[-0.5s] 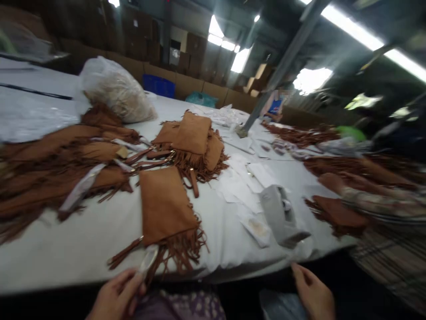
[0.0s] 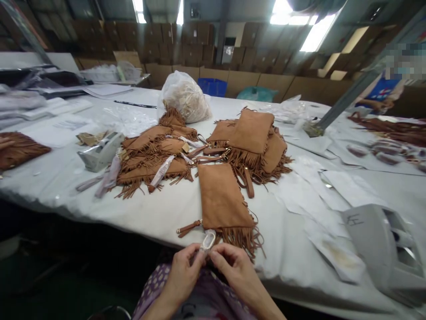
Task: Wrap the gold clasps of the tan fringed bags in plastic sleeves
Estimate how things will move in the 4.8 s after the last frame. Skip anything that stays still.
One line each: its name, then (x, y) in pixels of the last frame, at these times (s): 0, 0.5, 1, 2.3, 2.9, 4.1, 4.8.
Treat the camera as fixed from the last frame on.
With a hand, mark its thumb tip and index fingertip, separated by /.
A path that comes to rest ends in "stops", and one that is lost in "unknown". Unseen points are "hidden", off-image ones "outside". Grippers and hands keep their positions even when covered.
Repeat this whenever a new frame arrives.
tan fringed bag: (224, 200) (222, 200) (223, 201) (223, 205) (221, 200) (221, 201) (218, 206)
long translucent strap sleeve: (206, 244) (205, 245) (200, 248) (205, 248) (205, 244) (205, 241) (196, 250)
left hand: (206, 249)/(208, 254) (206, 248)/(207, 257) (201, 247)/(201, 254) (208, 252)/(207, 259) (206, 248)/(207, 254) (199, 238)/(201, 245) (196, 243)/(195, 254)
right hand: (212, 252)/(210, 263) (212, 248)/(214, 262) (231, 256)/(233, 268) (313, 279)/(318, 256) (212, 251)/(215, 246) (199, 240)/(210, 236) (213, 255)/(221, 252)

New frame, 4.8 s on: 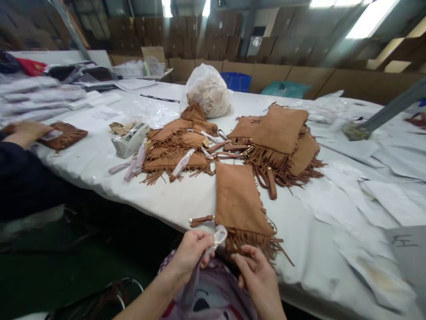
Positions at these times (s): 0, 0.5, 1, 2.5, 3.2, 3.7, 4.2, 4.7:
tan fringed bag: (240, 203) (239, 203) (240, 207) (242, 212) (240, 211) (241, 211) (242, 212) (245, 208)
long translucent strap sleeve: (216, 242) (219, 243) (224, 249) (233, 258) stops
small translucent white sleeve: hidden hidden hidden hidden (361, 237) (360, 235) (310, 229) (276, 222)
left hand: (217, 235)/(214, 246) (220, 239)/(213, 239) (216, 248)/(216, 257) (228, 232)/(225, 230) (224, 227)/(219, 234) (229, 227)/(226, 224) (228, 224)/(228, 231) (246, 229)/(241, 243)
right hand: (233, 249)/(239, 248) (223, 239)/(228, 227) (226, 238)/(226, 223) (363, 240)/(364, 236) (369, 238)/(368, 240) (389, 230)/(402, 235) (304, 225)/(311, 222) (274, 223)/(274, 229)

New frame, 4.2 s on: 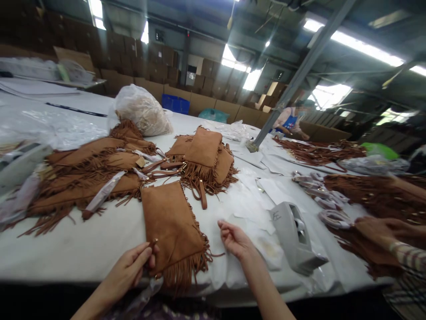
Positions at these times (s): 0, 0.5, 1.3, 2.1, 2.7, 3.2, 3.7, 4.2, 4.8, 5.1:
tan fringed bag: (172, 228) (171, 224) (171, 220) (170, 219) (169, 217) (169, 218) (172, 222) (173, 224) (170, 231) (170, 230)
small translucent white sleeve: (225, 224) (198, 228) (186, 229) (187, 230) (186, 235) (184, 240) (166, 266) (134, 305) (134, 309) (138, 303)
left hand: (154, 247)/(158, 254) (171, 246)/(167, 264) (172, 250)/(169, 268) (171, 250)/(168, 268) (171, 250)/(169, 268) (160, 270)/(167, 259) (150, 270)/(153, 269) (142, 299)/(134, 309) (139, 294)/(140, 307) (143, 281)/(142, 293)
right hand: (221, 222)/(226, 218) (195, 230)/(197, 235) (181, 236)/(181, 245) (183, 235)/(180, 248) (177, 243)/(179, 262) (166, 255)/(166, 256) (161, 273)/(156, 270) (167, 277)/(165, 264) (168, 288)/(154, 281) (168, 289)/(154, 282)

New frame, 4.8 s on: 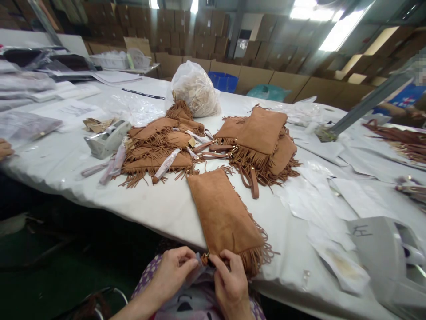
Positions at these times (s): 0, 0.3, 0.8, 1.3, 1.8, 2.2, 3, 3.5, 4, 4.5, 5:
small translucent white sleeve: (194, 269) (198, 266) (198, 270) (198, 270) (196, 273) (189, 286) (200, 252) (197, 254) (199, 250) (199, 256) (197, 249)
left hand: (198, 259)/(198, 269) (201, 250)/(200, 259) (203, 255)/(199, 263) (205, 265)/(203, 269) (207, 257)/(204, 265) (199, 247)/(198, 260) (197, 239)/(198, 249) (197, 242)/(194, 256) (201, 253)/(199, 260) (188, 254)/(200, 251) (189, 251)/(192, 257)
right hand: (222, 265)/(210, 254) (223, 266)/(211, 255) (212, 264)/(208, 265) (213, 264)/(209, 269) (208, 262)/(206, 269) (210, 252)/(207, 259) (209, 255)/(206, 252) (206, 250)/(204, 256) (206, 247)/(207, 254) (210, 252)/(202, 251) (207, 248)/(203, 251)

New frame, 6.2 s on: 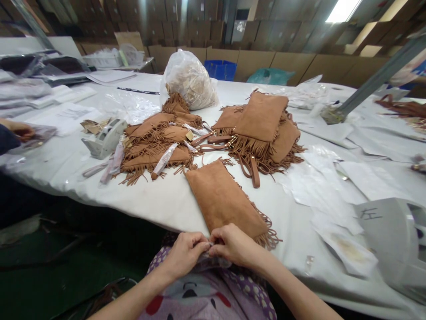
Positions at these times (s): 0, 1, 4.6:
left hand: (207, 240)/(206, 252) (208, 254)/(206, 259) (205, 248)/(197, 262)
right hand: (212, 250)/(213, 251) (214, 248)/(216, 253) (224, 258)/(223, 268)

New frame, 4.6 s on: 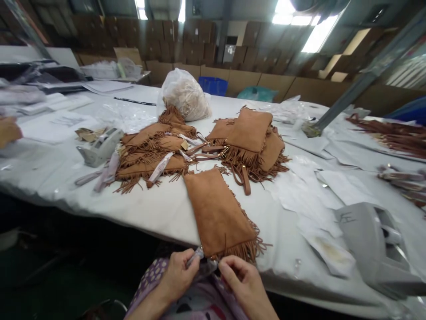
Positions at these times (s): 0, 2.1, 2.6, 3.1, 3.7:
small translucent white sleeve: (196, 256) hidden hidden (190, 253) (179, 255)

